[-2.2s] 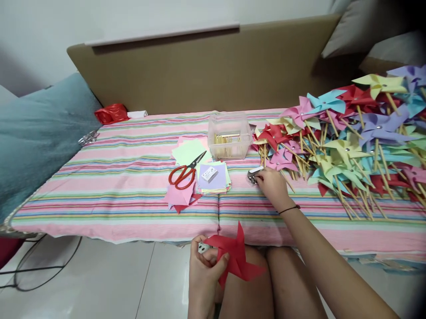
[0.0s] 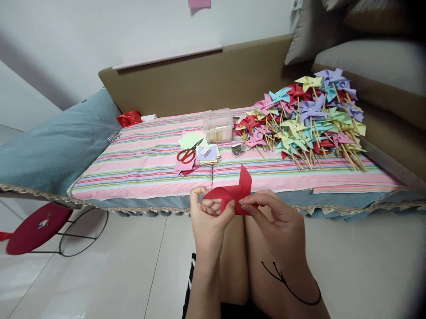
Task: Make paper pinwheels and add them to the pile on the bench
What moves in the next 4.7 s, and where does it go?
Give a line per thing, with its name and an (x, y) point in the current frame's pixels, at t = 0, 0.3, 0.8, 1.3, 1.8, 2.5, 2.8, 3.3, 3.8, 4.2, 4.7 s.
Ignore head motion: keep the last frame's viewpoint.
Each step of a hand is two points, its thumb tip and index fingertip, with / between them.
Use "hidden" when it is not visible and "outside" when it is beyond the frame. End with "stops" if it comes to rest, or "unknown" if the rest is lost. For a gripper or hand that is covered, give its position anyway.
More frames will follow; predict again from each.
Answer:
red paper pinwheel: (235, 195) (235, 195) (235, 194) (236, 194) (238, 195) (242, 202) (243, 204) (246, 209) (248, 202) (247, 199) (236, 205)
left hand: (235, 200)/(208, 195) (235, 199)/(207, 195) (236, 201)/(209, 196) (236, 200)/(210, 195) (238, 202)/(211, 195) (238, 206)/(211, 195) (239, 206)/(214, 192) (241, 208)/(215, 194) (243, 203)/(217, 191) (246, 204)/(223, 188) (238, 206)/(214, 188)
right hand: (246, 203)/(244, 206) (244, 202)/(242, 204) (242, 201)/(240, 203) (243, 203)/(242, 205) (243, 203)/(242, 204) (242, 207)/(263, 181) (245, 208)/(265, 179) (247, 206)/(264, 183) (250, 203)/(266, 175) (250, 203)/(261, 178) (240, 202)/(254, 179)

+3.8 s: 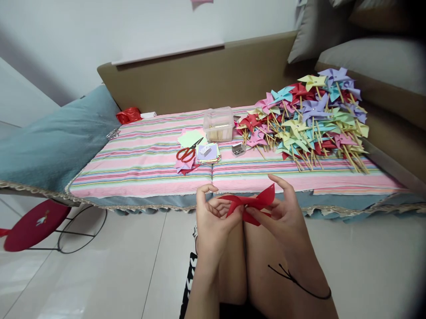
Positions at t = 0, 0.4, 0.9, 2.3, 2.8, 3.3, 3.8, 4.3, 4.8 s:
red paper pinwheel: (248, 204) (247, 201) (236, 207) hidden hidden (173, 175) (201, 239) (206, 226) (210, 215)
wooden stick: hidden hidden hidden hidden hidden (206, 117) (235, 213) (233, 220) (232, 210)
right hand: (250, 205)/(267, 176) (250, 206)/(261, 180) (240, 204)/(254, 180) (207, 131)/(209, 131) unknown

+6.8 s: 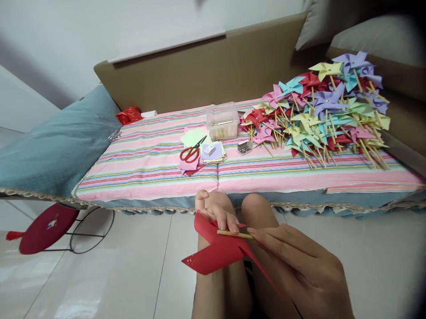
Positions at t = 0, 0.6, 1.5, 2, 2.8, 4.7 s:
red paper pinwheel: (222, 249) (224, 236) (237, 175) (239, 174) (240, 173) (317, 127)
wooden stick: (245, 236) (249, 229) (252, 207) (252, 212) (255, 207) (317, 160)
left hand: (200, 205)/(208, 193) (207, 209)/(208, 196) (225, 186)/(216, 182) (246, 190)/(234, 185) unknown
right hand: (264, 248)/(250, 234) (262, 239)/(251, 228) (261, 225)/(259, 229) (256, 226)/(254, 231) (262, 222)/(260, 225) (319, 172)/(312, 173)

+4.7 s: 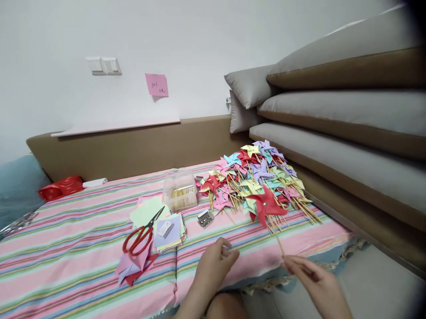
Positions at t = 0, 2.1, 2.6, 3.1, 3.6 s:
red paper pinwheel: (266, 204) (241, 160) stops
purple paper square: (167, 232) (167, 232) (167, 232) (167, 232) (176, 234)

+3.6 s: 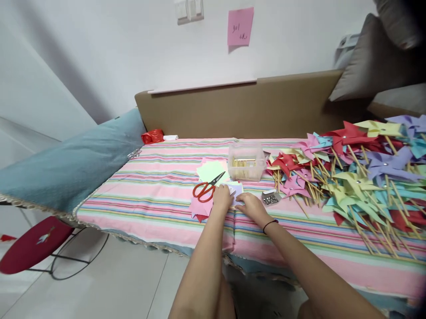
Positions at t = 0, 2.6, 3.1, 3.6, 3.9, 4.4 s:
purple paper square: (235, 194) (305, 270) (299, 267) (306, 194) (276, 199) (283, 209)
right hand: (237, 205)/(235, 202) (320, 272)/(320, 279) (314, 270)/(315, 278) (338, 212)/(333, 212) (298, 218)/(287, 224) (301, 210)/(303, 213)

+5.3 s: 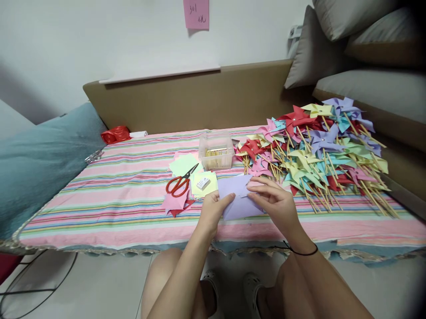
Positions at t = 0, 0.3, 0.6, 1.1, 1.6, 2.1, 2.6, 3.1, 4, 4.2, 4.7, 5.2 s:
purple paper square: (239, 197) (239, 198) (239, 198) (240, 202) (240, 200) (241, 203) (239, 204) (238, 206) (238, 205) stops
left hand: (239, 194)/(238, 191) (241, 194)/(239, 192) (243, 196)/(240, 191) (240, 201)/(235, 203) (233, 191)/(231, 192) (233, 194)/(232, 188) (241, 197)/(234, 191) (241, 200)/(227, 188) (239, 198)/(224, 187) (238, 197)/(224, 186) (238, 199)/(224, 185) (236, 197)/(218, 187)
right hand: (249, 194)/(248, 190) (247, 195)/(248, 190) (245, 195)/(246, 191) (243, 197)/(251, 181) (242, 197)/(254, 180) (242, 197)/(252, 181) stops

